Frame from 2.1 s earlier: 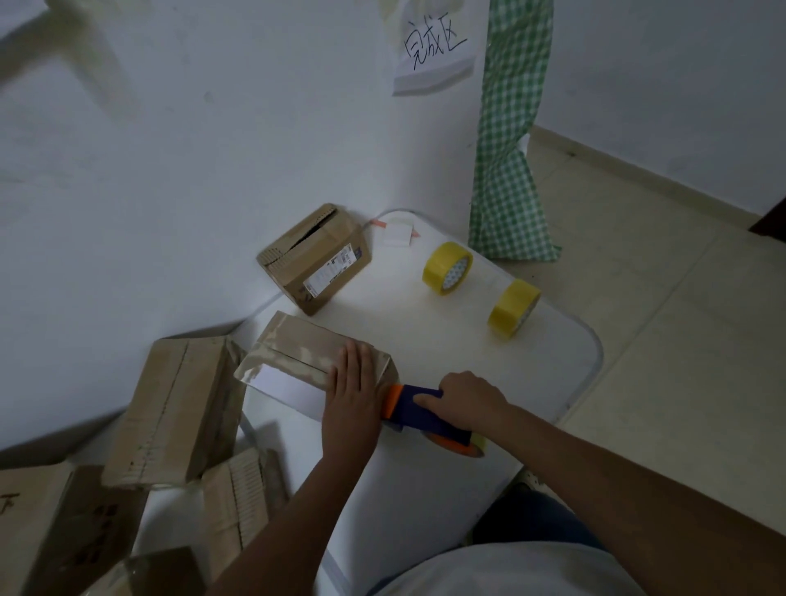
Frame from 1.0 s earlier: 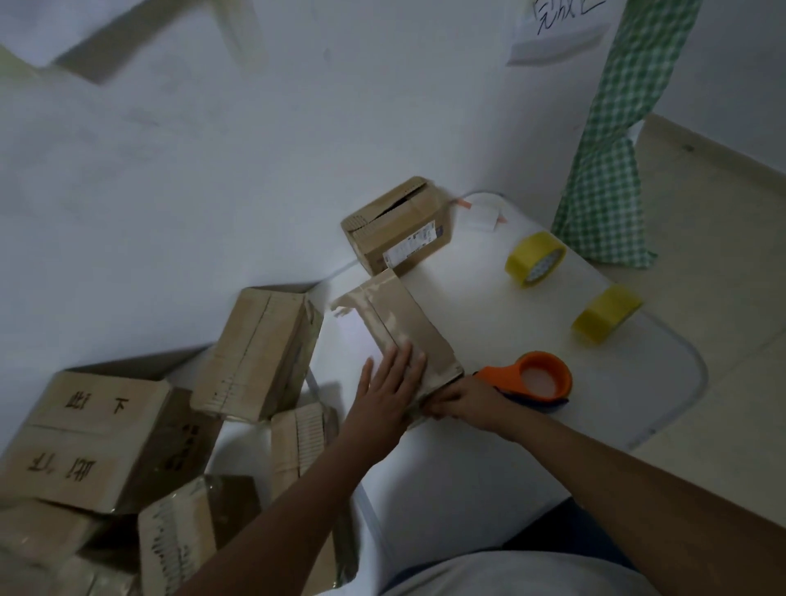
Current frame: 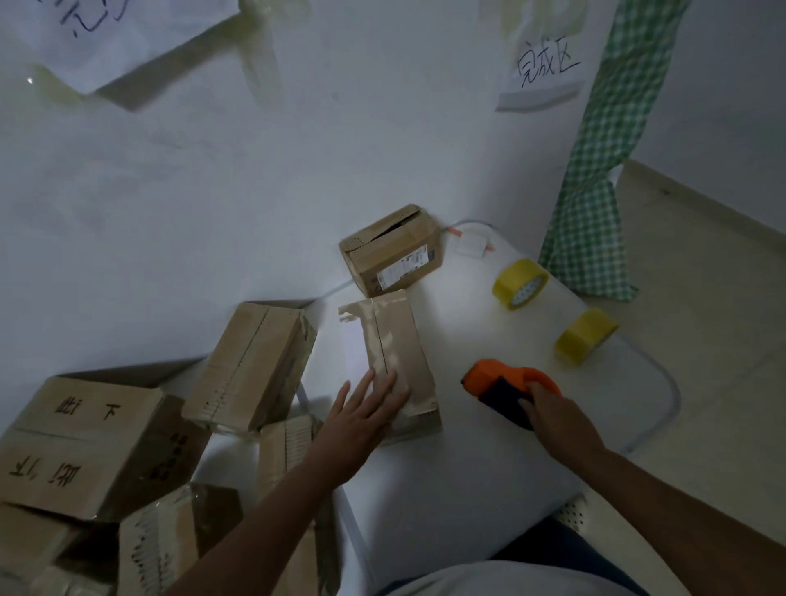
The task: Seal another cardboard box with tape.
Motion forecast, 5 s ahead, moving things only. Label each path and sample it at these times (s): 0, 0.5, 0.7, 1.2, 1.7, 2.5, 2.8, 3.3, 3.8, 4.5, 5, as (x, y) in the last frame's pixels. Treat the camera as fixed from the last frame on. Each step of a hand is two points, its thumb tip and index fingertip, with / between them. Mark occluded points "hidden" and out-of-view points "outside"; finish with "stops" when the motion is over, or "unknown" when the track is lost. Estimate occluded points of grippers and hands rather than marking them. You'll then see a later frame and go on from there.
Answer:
cardboard box with white label strip: (389, 365) (427, 345) (429, 343) (429, 343) (429, 343) (429, 343) (429, 343) (429, 343) (429, 343) (412, 345) (411, 348)
orange and blue tape dispenser: (508, 391) (515, 370) (512, 370) (506, 383) (502, 394) (528, 391) (532, 393) (544, 384) (535, 374) (488, 411) (486, 417)
left hand: (389, 425)/(401, 384) (424, 393)/(441, 354) (424, 344)/(437, 351) (442, 369)/(452, 372) (414, 376)/(423, 379) (365, 380)/(369, 389) (365, 380)/(369, 389) (361, 381)/(368, 392) (361, 388)/(367, 397) (369, 376)/(342, 381) (328, 373)/(340, 381)
right hand: (522, 397)/(527, 395) (535, 353)/(543, 378) (529, 347)/(548, 376) (510, 352)/(533, 381) (487, 368)/(522, 381) (507, 366)/(545, 379) (506, 366)/(551, 380) (524, 363)/(564, 371) (511, 355)/(557, 357) (472, 391)/(513, 404) (474, 395)/(514, 413)

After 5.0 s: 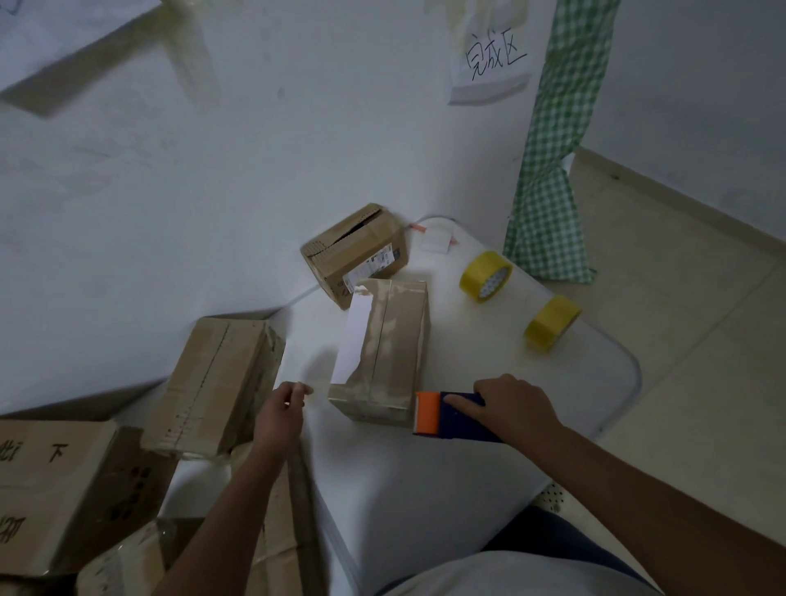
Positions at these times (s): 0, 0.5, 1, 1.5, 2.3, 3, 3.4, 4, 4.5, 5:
cardboard box with white label strip: (382, 350) (390, 343) (389, 341) (385, 343) (363, 361) stops
orange and blue tape dispenser: (461, 415) (460, 415) (475, 417) (506, 420) (488, 406) (503, 382) stops
left hand: (297, 385)/(311, 392) (387, 366)/(392, 343) (401, 381)/(406, 344) (400, 382)/(407, 346) (419, 390)/(420, 389) (420, 388)/(419, 388) (417, 384)/(419, 370) (410, 400)/(394, 359) (415, 411)/(396, 366) (418, 424)/(398, 367)
right hand: (447, 393)/(488, 407) (445, 392)/(483, 405) (465, 395)/(501, 410) (494, 396)/(530, 413) (477, 385)/(504, 386) (473, 381)/(475, 379) (450, 386)/(444, 399) (454, 383)/(449, 398) (454, 384)/(448, 396) (446, 381)/(443, 393)

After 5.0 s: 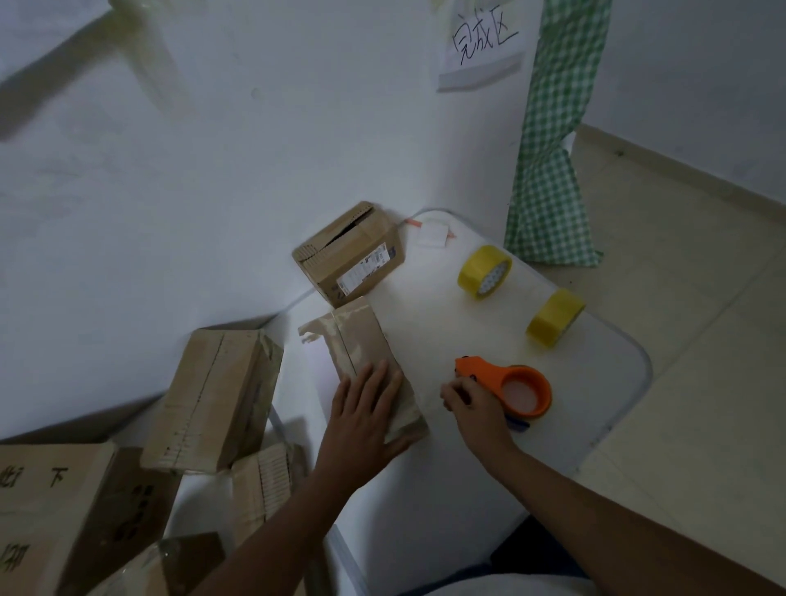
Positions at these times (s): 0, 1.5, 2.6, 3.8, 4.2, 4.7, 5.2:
cardboard box with white label strip: (361, 371) (355, 371) (396, 375) stops
left hand: (418, 434)/(395, 375) (413, 436)/(395, 378) (339, 390)/(340, 377) (358, 439)/(364, 435) (364, 429)/(372, 429) (348, 430)/(350, 426) (377, 452)/(368, 414)
right hand: (445, 388)/(443, 401) (404, 407)/(403, 384) (417, 397)/(429, 364) (377, 440)/(371, 384) stops

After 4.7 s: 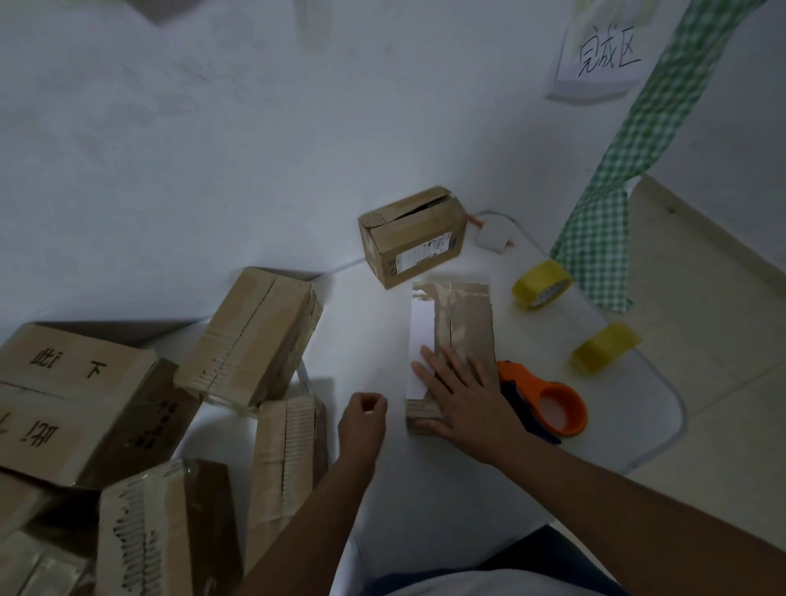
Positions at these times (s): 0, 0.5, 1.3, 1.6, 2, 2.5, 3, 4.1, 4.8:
cardboard box with white label strip: (451, 354) (451, 356) (451, 360) (453, 359) (413, 378) (412, 368) (425, 370) (432, 332) (435, 335)
left hand: (382, 400)/(383, 397) (413, 428)/(410, 389) (406, 424)/(405, 391) (404, 388)/(388, 352) (446, 405)/(423, 341) (436, 415)/(424, 355) (437, 409)/(432, 356) (450, 372)/(449, 324) (473, 364)/(481, 366)
right hand: (419, 415)/(421, 363) (416, 417)/(420, 364) (430, 432)/(418, 362) (462, 356)/(484, 332) (484, 380)/(490, 364) (478, 347)/(480, 334) (497, 402)/(494, 388) (553, 393)/(550, 400) (544, 373)/(570, 409)

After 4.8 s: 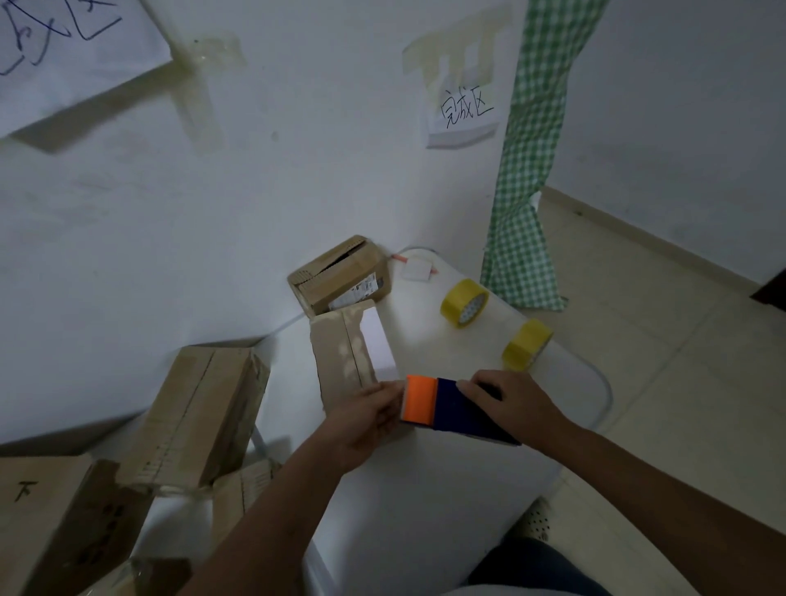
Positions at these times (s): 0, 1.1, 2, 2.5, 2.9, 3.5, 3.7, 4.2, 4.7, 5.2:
orange and blue tape dispenser: (457, 408) (468, 383) (441, 417) (437, 420) (443, 417) (466, 417) (470, 419) (479, 419) (457, 415) (472, 396)
left hand: (401, 388)/(411, 388) (309, 431)/(312, 434) (322, 418)/(296, 418) (275, 422)/(266, 418) (383, 403)/(385, 366) (380, 402)/(382, 366) (380, 403)/(382, 368) (379, 403)/(382, 368) (385, 413)/(397, 407) (383, 411)/(397, 403)
right hand: (460, 381)/(486, 407) (443, 370)/(485, 365) (420, 400)/(463, 406) (419, 401)/(461, 410) (423, 399)/(467, 406) (452, 401)/(489, 408) (456, 401)/(488, 412) (459, 399)/(501, 413) (441, 399)/(470, 393) (469, 398)/(479, 396)

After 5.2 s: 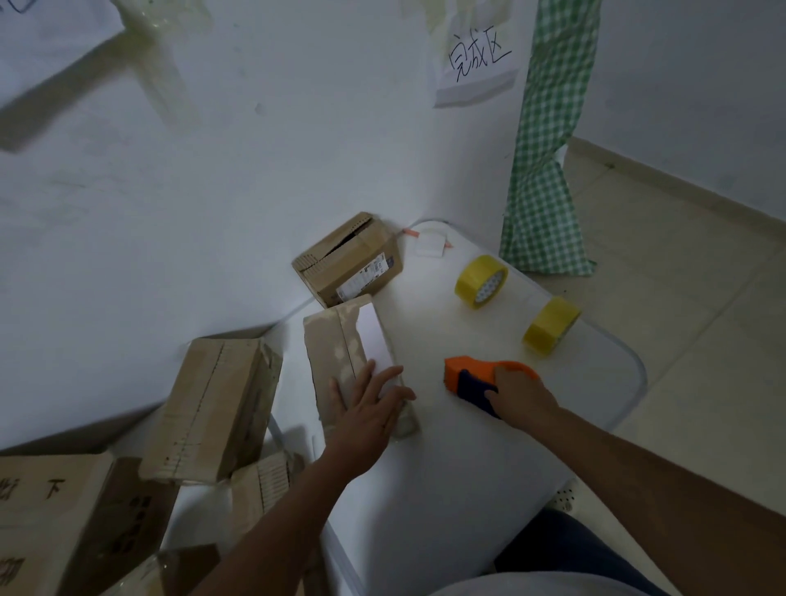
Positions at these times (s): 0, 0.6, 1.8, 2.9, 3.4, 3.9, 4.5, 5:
left hand: (393, 406)/(408, 395) (380, 393)/(392, 366) (406, 422)/(392, 377) (404, 427)/(392, 376) (410, 441)/(402, 380) (387, 408)/(372, 355) (313, 448)/(323, 447) (329, 438)/(334, 435)
right hand: (487, 386)/(498, 383) (440, 397)/(434, 407) (428, 390)/(432, 406) (406, 393)/(398, 377) (414, 437)/(423, 387) (403, 426)/(406, 363) (351, 439)/(353, 395) (355, 442)/(348, 393)

